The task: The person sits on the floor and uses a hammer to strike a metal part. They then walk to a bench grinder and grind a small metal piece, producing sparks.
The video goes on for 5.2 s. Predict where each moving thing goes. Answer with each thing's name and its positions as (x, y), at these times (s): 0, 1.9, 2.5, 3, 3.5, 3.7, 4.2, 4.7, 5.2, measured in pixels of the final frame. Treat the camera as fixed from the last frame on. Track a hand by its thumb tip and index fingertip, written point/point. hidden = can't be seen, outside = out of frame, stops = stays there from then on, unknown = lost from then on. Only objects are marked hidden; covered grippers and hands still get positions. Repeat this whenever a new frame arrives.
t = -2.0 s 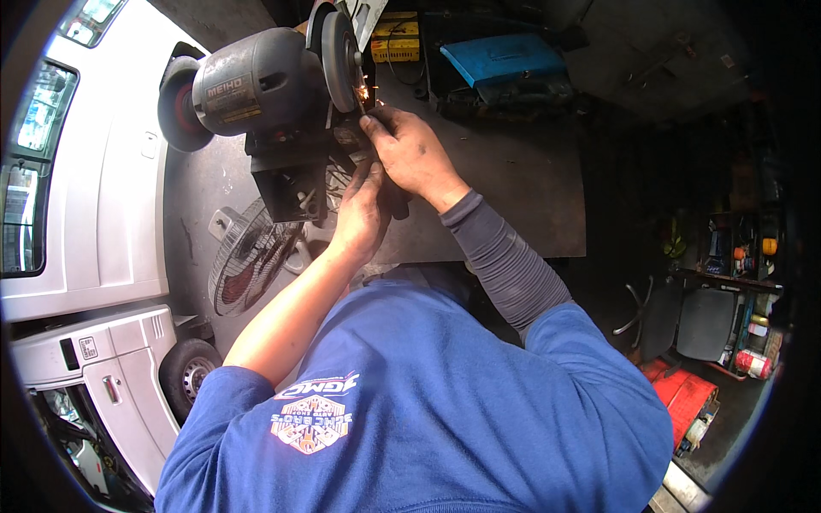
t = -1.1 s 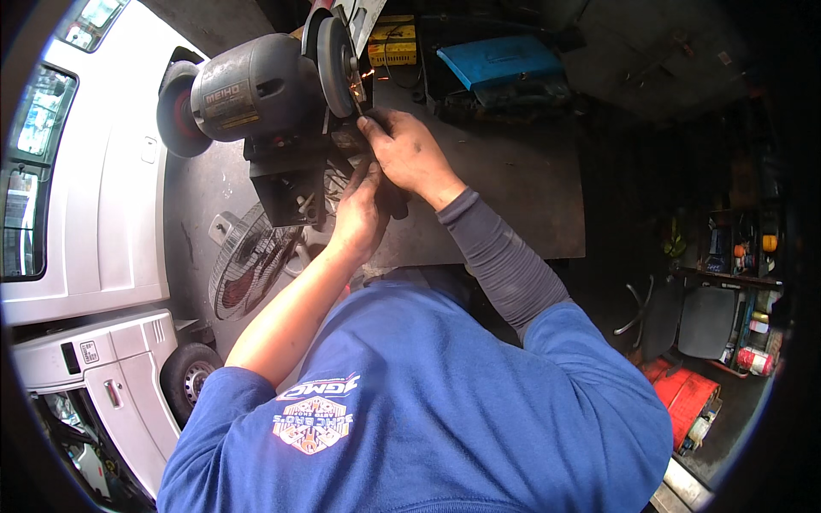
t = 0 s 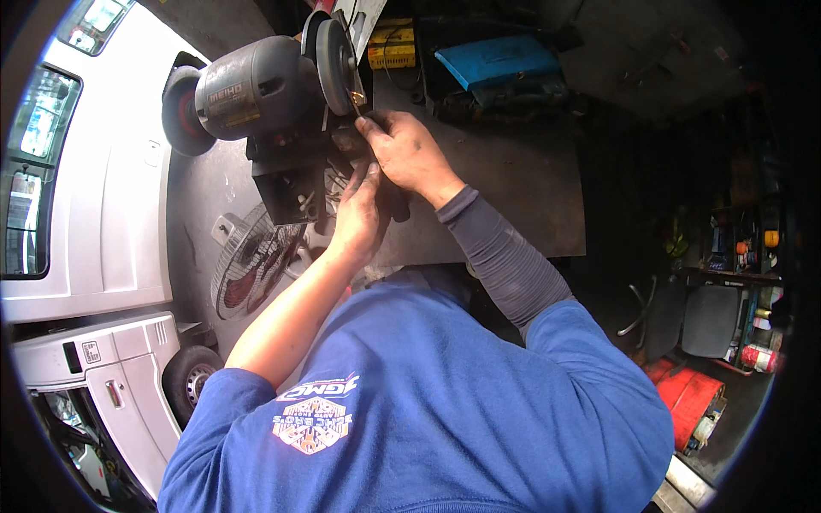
left hand: (373, 165)/(388, 155) (391, 179)/(377, 162) (380, 164)/(390, 156) (371, 167)/(386, 158) (369, 166)/(389, 161) (370, 167)/(389, 161) (377, 164)/(400, 161) (372, 161)/(391, 154) (370, 166)/(389, 155)
right hand: (362, 122)/(359, 124) (383, 126)/(366, 138) (372, 123)/(370, 126) (362, 126)/(363, 127) (360, 125)/(358, 122) (357, 123)/(359, 122) (367, 122)/(367, 124) (360, 119)/(360, 118) (357, 121)/(355, 122)

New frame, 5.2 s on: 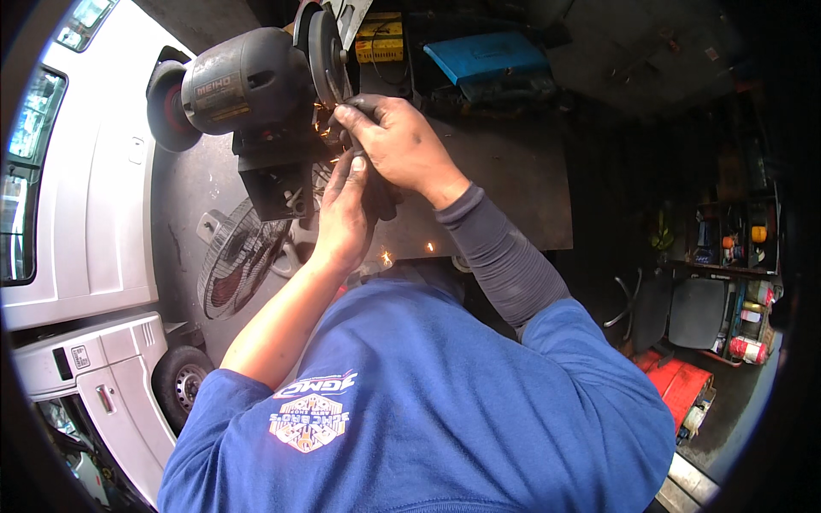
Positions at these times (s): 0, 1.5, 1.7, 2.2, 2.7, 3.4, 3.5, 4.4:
left hand: (360, 160)/(378, 149) (377, 173)/(360, 152) (371, 175)/(347, 148) (373, 175)/(356, 154) (375, 173)/(357, 155) (386, 169)/(370, 154) (386, 166)/(370, 155) (379, 165)/(358, 154)
right hand: (347, 114)/(345, 116) (358, 124)/(340, 133) (358, 129)/(340, 140) (356, 128)/(350, 137) (354, 122)/(349, 132) (357, 124)/(355, 134) (357, 123)/(355, 132) (350, 123)/(344, 128)

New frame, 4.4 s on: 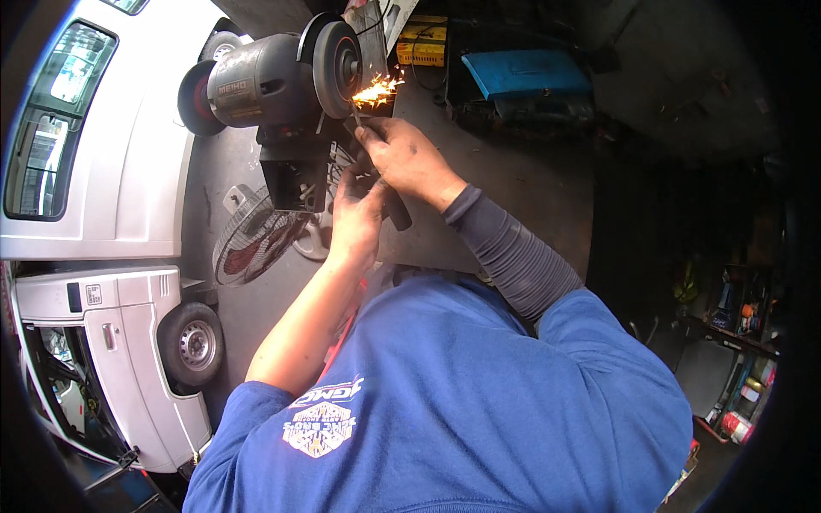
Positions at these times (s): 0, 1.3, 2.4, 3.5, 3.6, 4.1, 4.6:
left hand: (387, 175)/(372, 160) (378, 177)/(369, 164) (380, 188)/(359, 169) (383, 173)/(395, 162) (381, 172)/(394, 160) (369, 171)/(386, 162) (364, 175)/(380, 164)
right hand: (362, 131)/(359, 133) (356, 132)/(356, 138) (367, 150)/(353, 153) (362, 134)/(363, 127) (362, 132)/(365, 127) (355, 132)/(359, 125) (347, 132)/(348, 126)

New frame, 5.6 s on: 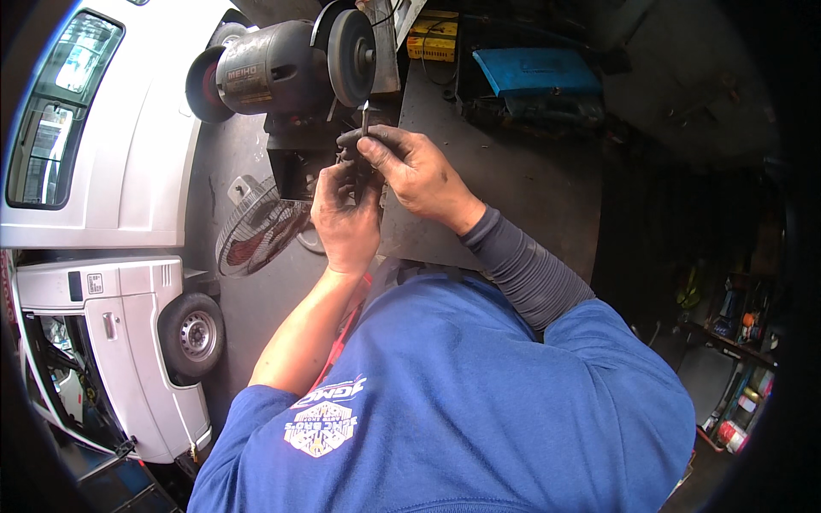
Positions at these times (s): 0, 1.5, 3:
black-handled metal tool with thin tip: (362, 163) (378, 156) (366, 171)
left hand: (378, 176)/(360, 168) (392, 168)/(378, 163) (312, 215)/(312, 157)
right hand: (363, 145)/(348, 146) (366, 115)/(369, 128) (417, 141)/(379, 139)

